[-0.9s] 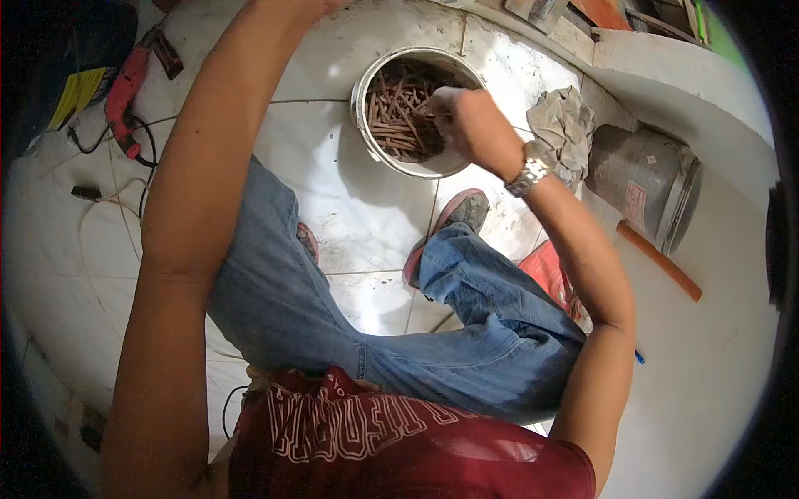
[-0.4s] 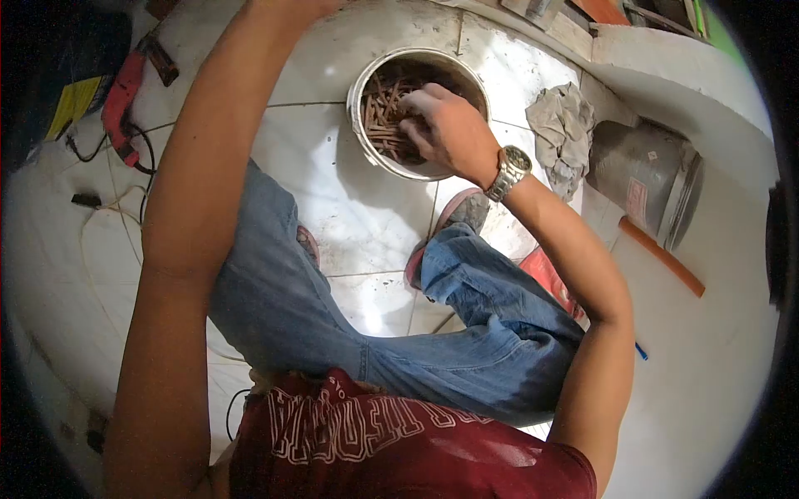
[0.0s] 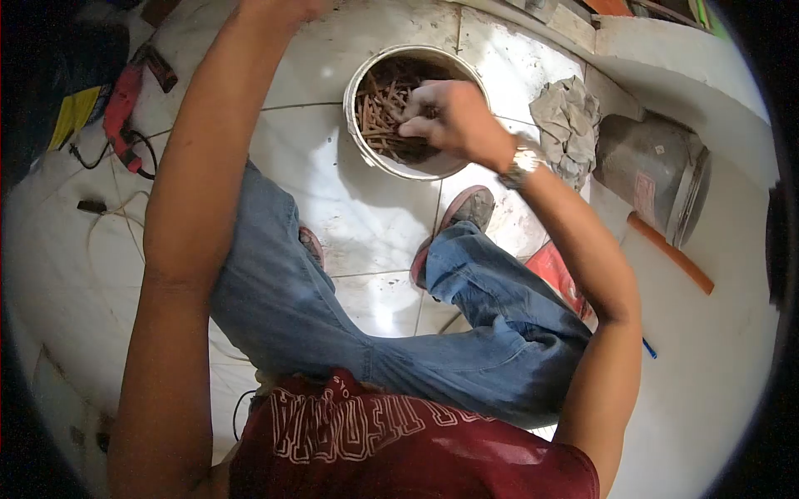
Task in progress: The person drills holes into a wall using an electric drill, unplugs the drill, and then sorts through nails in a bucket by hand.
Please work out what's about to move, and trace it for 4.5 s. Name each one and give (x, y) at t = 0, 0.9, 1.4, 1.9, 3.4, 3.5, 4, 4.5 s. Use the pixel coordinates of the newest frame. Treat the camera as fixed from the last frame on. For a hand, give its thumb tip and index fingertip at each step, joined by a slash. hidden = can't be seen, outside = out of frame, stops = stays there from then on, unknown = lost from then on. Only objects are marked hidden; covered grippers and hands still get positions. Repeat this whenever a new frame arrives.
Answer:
white plastic bucket of rusty nails: (417, 112) (417, 112) (417, 112) (417, 112) (417, 112) (417, 112) (417, 112) (375, 94)
small bunch of rusty nails: hidden outside hidden hidden hidden hidden (425, 11) hidden
left hand: outside outside outside outside outside outside outside/(484, 2) unknown
right hand: (409, 127)/(413, 113) (500, 20)/(496, 25) (423, 108)/(412, 93) (527, 105)/(535, 104) (423, 123)/(424, 119) (435, 118)/(436, 110) (514, 41)/(506, 42) (436, 80)/(392, 93)

